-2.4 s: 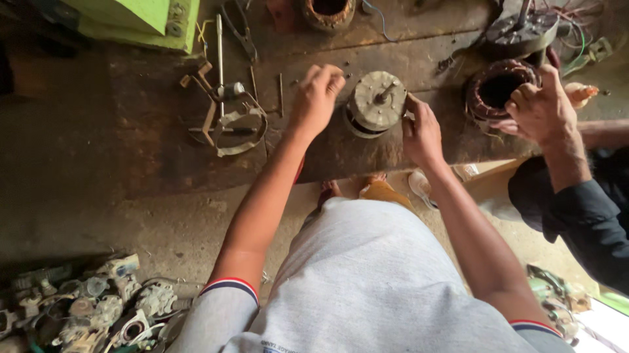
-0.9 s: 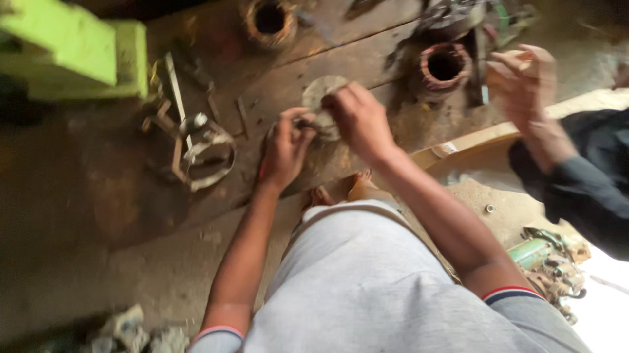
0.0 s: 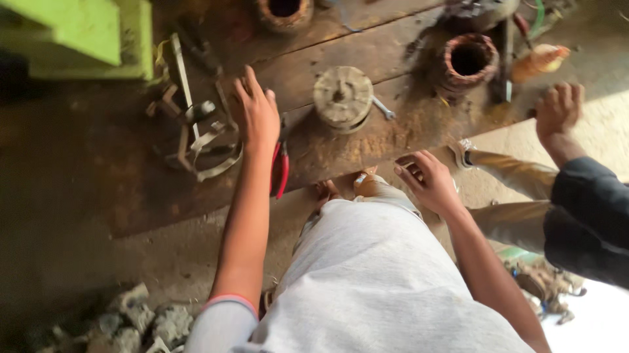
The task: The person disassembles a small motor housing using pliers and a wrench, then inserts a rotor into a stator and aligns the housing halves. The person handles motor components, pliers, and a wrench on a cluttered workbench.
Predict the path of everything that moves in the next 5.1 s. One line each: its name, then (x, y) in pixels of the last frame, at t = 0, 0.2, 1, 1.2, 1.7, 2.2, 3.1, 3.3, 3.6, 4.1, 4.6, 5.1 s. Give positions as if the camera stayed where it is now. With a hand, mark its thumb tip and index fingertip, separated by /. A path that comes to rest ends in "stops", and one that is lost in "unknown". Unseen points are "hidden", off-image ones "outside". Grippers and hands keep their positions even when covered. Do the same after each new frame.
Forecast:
bowl-shaped motor front cover: (343, 94) (343, 94) (319, 106) (324, 107) (335, 103) (347, 115) (358, 126) (351, 121) (354, 128) (371, 138) (382, 144) (386, 146)
bowl-shaped motor rear housing: (344, 126) (344, 126) (315, 126) (315, 125) (314, 123) (323, 129) (325, 145) (319, 122) (332, 106) (360, 104) (361, 110) (370, 110)
metal rotor with shaft: (340, 92) (340, 92) (322, 97) (326, 101) (316, 114) (323, 125) (333, 138) (328, 126) (336, 121) (356, 136) (373, 149) (390, 161)
left hand: (270, 95)/(248, 72) (330, 127)/(298, 89) (347, 131)/(302, 90) (348, 135)/(304, 90) (347, 152)/(306, 92) (357, 156)/(317, 96) (352, 175)/(323, 109) (327, 152)/(319, 84) (339, 99)/(334, 83) (372, 106)/(355, 91) (378, 102)/(363, 93) (386, 107)/(368, 95)
right hand: (397, 170)/(400, 163) (398, 175)/(401, 169) (327, 137)/(333, 76) (332, 139)/(336, 83) (357, 130)/(364, 81) (372, 142)/(388, 90) (401, 139)/(391, 70) (364, 145)/(386, 78) (345, 152)/(377, 98) (340, 159)/(381, 109) (376, 155)/(382, 155) (369, 152)/(370, 171)

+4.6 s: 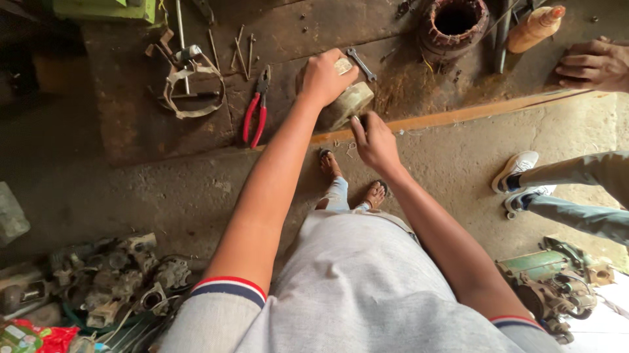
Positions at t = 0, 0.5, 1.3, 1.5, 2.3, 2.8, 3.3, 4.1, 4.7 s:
bowl-shaped motor front cover: (349, 105) (353, 108) (351, 109) (345, 109) (421, 169) (400, 91) outside stops
bowl-shaped motor rear housing: (339, 71) (349, 72) (344, 69) (344, 68) (320, 49) (293, 79) (304, 70) (314, 70) (321, 75)
metal rotor with shaft: (339, 109) (348, 122) (358, 124) (352, 115) (327, 79) (312, 88) (315, 79) (310, 62) (318, 65)
left hand: (359, 64)/(347, 54) (369, 71)/(354, 58) (365, 62)/(348, 56) (364, 70)/(347, 59) (336, 43)/(321, 42) (297, 62)/(293, 65) (293, 53)/(294, 58) (323, 100)/(295, 51) (334, 102)/(304, 47)
right hand: (354, 122)/(363, 124) (352, 120)/(352, 139) (348, 133)/(377, 111) (320, 131)/(374, 82) (394, 189)/(450, 152) (440, 74)/(411, 67) (392, 32)/(391, 26) (323, 58)/(314, 42) (321, 62)/(320, 53)

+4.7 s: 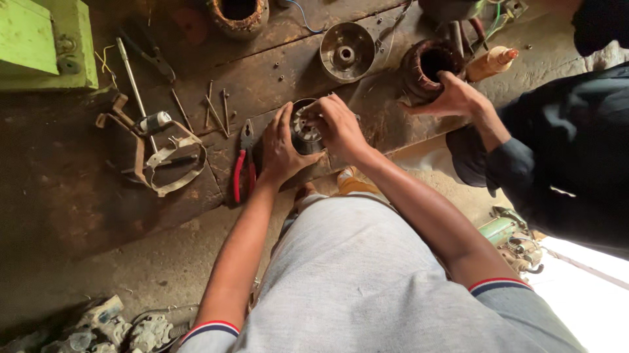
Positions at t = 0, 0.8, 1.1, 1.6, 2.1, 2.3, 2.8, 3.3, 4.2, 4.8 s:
bowl-shaped motor rear housing: (307, 127) (306, 133) (313, 134) (319, 129) (310, 129) (312, 136) (322, 122) (335, 123) (359, 126) (363, 124)
metal rotor with shaft: (309, 124) (311, 128) (318, 131) (317, 131) (308, 127) (311, 130) (325, 118) (330, 110) (343, 108) (348, 103)
orange oil bottle with nozzle: (490, 63) (490, 63) (490, 63) (490, 63) (490, 63) (490, 63) (490, 63) (509, 53) (411, 88) (407, 89)
left hand: (321, 151)/(288, 103) (323, 168)/(269, 111) (319, 158)/(280, 116) (331, 159)/(297, 106) (327, 154)/(297, 108) (331, 154)/(291, 108) (324, 149)/(295, 107) (341, 104)/(314, 87) (323, 84)/(335, 86) (319, 76)/(329, 100)
right hand: (311, 121)/(310, 113) (321, 109)/(332, 133) (318, 101)/(325, 120) (325, 127)/(316, 119) (305, 116)/(315, 126) (298, 115)/(314, 125) (376, 143)/(382, 136) (487, 60)/(529, 53) (418, 91)/(407, 75) (416, 79)/(399, 84)

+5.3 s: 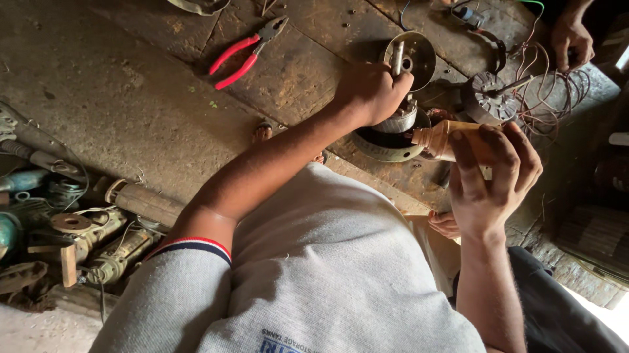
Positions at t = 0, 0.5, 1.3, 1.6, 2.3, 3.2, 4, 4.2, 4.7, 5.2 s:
bowl-shaped motor rear housing: (389, 140) (388, 141) (359, 117) (364, 110) (357, 105) (359, 102) (372, 113) (368, 105) (372, 113) (368, 106)
metal rotor with shaft: (397, 116) (395, 117) (361, 106) (363, 104) (364, 92) (358, 106) (357, 135) (352, 131) (356, 132) (359, 124)
orange oil bottle with nozzle: (460, 142) (460, 140) (596, 207) (513, 197) (502, 199) stops
left hand: (404, 77)/(388, 94) (402, 77)/(384, 102) (367, 77)/(356, 87) (369, 85)/(368, 75) (346, 134)/(356, 71) (367, 79)/(364, 72) (379, 106)/(384, 95) (376, 104)/(378, 93) (379, 114)/(384, 99) (374, 102)/(378, 91)
right hand: (466, 151)/(454, 138) (465, 151)/(453, 138) (564, 201)/(606, 210) (502, 191)/(530, 205) (371, 102)/(393, 71) (367, 114)/(372, 94) (350, 135)/(355, 133) (336, 143)/(377, 123) (341, 136)/(386, 123) (350, 135)/(365, 132)

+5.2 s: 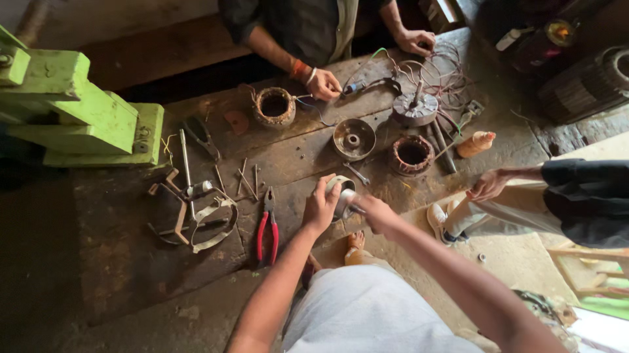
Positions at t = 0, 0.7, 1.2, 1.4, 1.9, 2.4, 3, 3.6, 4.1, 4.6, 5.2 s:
bowl-shaped motor rear housing: (338, 190) (345, 193) (343, 195) (344, 194) (340, 194) (333, 200) (326, 201) (325, 194) (326, 196) stops
metal rotor with shaft: (346, 203) (352, 207) (351, 207) (352, 206) (346, 205) (337, 207) (330, 208) (324, 201) (330, 204) stops
left hand: (338, 186)/(334, 177) (347, 193)/(341, 180) (344, 188)/(338, 179) (340, 185)/(335, 178) (337, 184)/(331, 177) (318, 182)/(322, 185) (308, 187)/(314, 188) (304, 184)/(310, 187) (311, 185)/(312, 179) stops
right hand: (348, 216)/(355, 202) (351, 223)/(362, 199) (349, 211)/(362, 197) (350, 229)/(350, 204) (343, 230)/(339, 200) (376, 195)/(381, 168) (422, 168)/(429, 145) (326, 211)/(313, 200) (350, 192)/(353, 184) (356, 201)/(367, 202) (356, 198)/(367, 199)

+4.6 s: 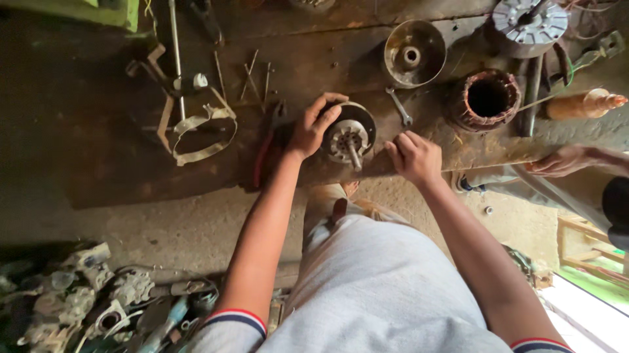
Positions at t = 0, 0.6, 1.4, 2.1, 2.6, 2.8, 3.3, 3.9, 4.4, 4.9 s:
bowl-shaped motor rear housing: (350, 127) (350, 127) (344, 123) (343, 123) (331, 126) (325, 122) (346, 138) stops
metal rotor with shaft: (347, 139) (349, 139) (342, 134) (341, 135) (327, 135) (322, 132) (350, 142) stops
left hand: (337, 109)/(345, 102) (340, 106)/(346, 100) (338, 105)/(344, 99) (336, 110)/(343, 101) (337, 111)/(344, 99) (336, 106)/(340, 92) (367, 121)/(366, 114) (329, 183)/(323, 170) (322, 178)/(320, 165) (285, 205)/(283, 194)
right hand: (388, 142)/(401, 148) (389, 140)/(403, 146) (391, 133)/(401, 138) (368, 163)/(384, 105) (432, 172)/(433, 148) (524, 153)/(532, 131) outside (508, 153)/(522, 115) (625, 38)/outside (302, 42)/(296, 1)

